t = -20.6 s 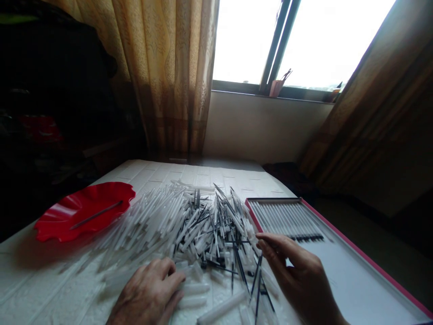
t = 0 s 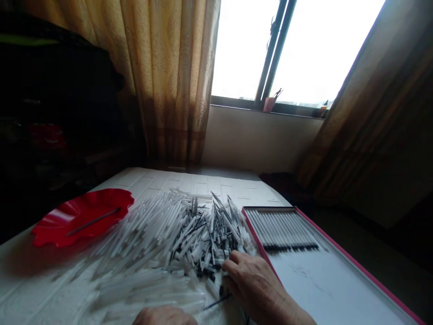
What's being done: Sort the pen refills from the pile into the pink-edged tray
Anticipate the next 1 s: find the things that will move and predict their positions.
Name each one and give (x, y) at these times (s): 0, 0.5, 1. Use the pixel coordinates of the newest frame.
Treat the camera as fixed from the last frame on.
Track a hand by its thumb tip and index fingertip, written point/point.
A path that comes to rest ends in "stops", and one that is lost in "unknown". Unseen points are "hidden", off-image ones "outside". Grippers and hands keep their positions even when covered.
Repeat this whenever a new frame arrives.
right hand: (231, 276)/(229, 282) (240, 265)/(230, 263) (253, 250)/(245, 248)

